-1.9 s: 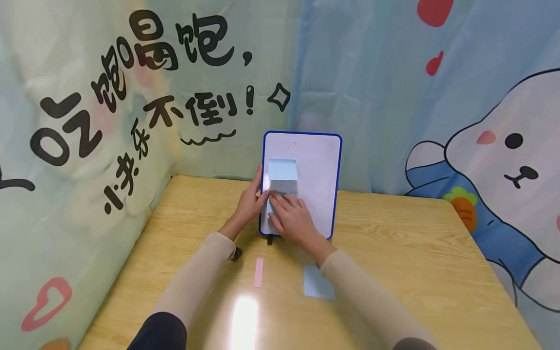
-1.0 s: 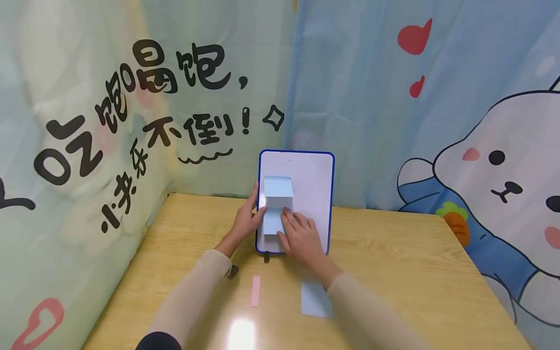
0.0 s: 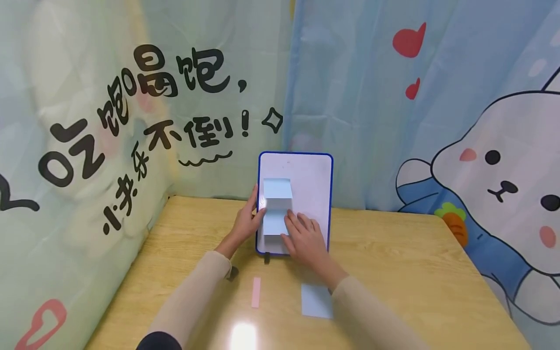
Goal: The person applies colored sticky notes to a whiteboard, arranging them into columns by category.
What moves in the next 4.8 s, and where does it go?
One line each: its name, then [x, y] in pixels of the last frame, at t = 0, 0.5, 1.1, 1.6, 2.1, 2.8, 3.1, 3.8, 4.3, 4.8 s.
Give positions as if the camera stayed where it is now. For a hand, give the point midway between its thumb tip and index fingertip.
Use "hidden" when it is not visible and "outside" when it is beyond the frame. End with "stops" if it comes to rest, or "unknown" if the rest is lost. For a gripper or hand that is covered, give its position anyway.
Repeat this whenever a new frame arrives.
left hand: [281, 194] [273, 192] [255, 216] [252, 230] [252, 237] [263, 257] [267, 268] [269, 280] [269, 283] [266, 290]
right hand: [302, 223] [322, 221] [363, 237] [367, 245] [357, 245] [285, 266] [272, 282] [274, 289] [274, 293] [276, 289]

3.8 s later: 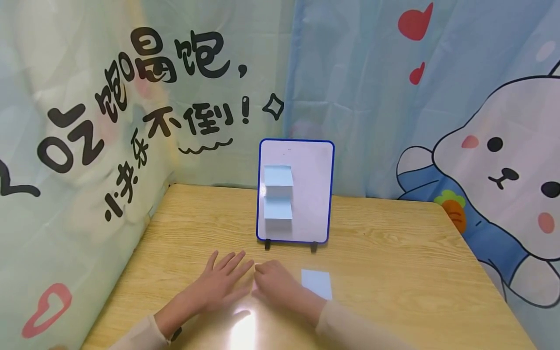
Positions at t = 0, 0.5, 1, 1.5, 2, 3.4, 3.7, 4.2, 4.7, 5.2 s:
narrow pink sticky note: hidden hidden hidden hidden [256, 272] [287, 233] [305, 211] [313, 176] stops
left hand: [270, 267] [271, 270] [267, 277] [274, 287] [275, 286] [275, 288] [275, 292] [275, 289] [281, 263] [302, 212]
right hand: [276, 276] [275, 280] [277, 276] [277, 269] [275, 255] [308, 231] [326, 210] [332, 178] [328, 180] [325, 185]

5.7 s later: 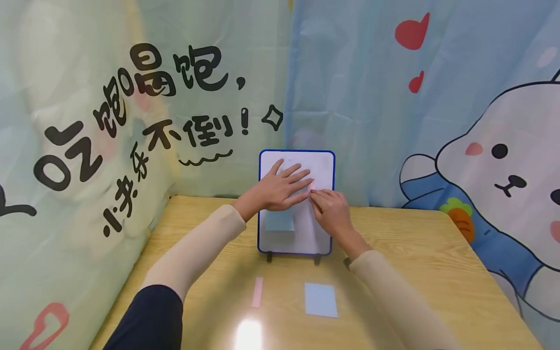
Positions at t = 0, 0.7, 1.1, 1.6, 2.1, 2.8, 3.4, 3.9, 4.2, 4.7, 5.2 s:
left hand: [326, 187] [327, 186] [328, 185] [328, 188] [323, 188] [266, 204] [251, 233] [252, 237] unknown
right hand: [325, 194] [325, 196] [324, 196] [325, 200] [329, 209] [361, 225] [368, 238] [369, 241] [369, 241] [370, 242] [362, 239]

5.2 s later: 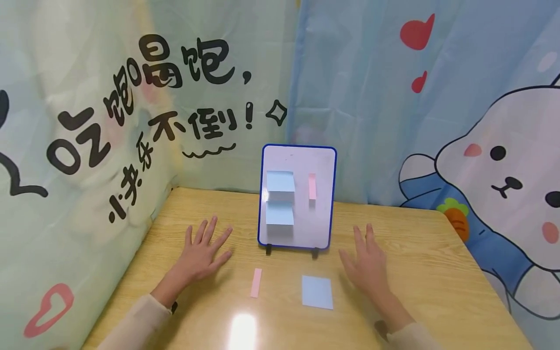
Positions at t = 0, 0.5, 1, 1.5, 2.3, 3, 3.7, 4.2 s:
left hand: [252, 236] [256, 243] [253, 249] [257, 259] [262, 264] unknown
right hand: [361, 235] [306, 238] [263, 274] [272, 281] [275, 285] [274, 284] [275, 279] [275, 274]

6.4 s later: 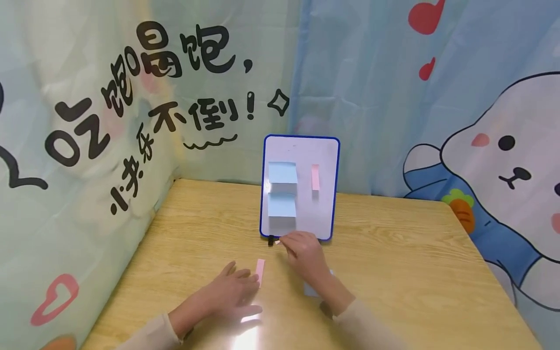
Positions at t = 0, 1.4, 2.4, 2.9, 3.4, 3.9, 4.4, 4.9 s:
narrow pink sticky note: [278, 242] [314, 200] [312, 204] [312, 206] hidden hidden hidden hidden
left hand: [280, 286] [270, 263] [295, 229] [321, 215] [332, 212] [332, 210] unknown
right hand: [299, 235] [333, 200] [331, 202] [328, 209] [328, 215] stops

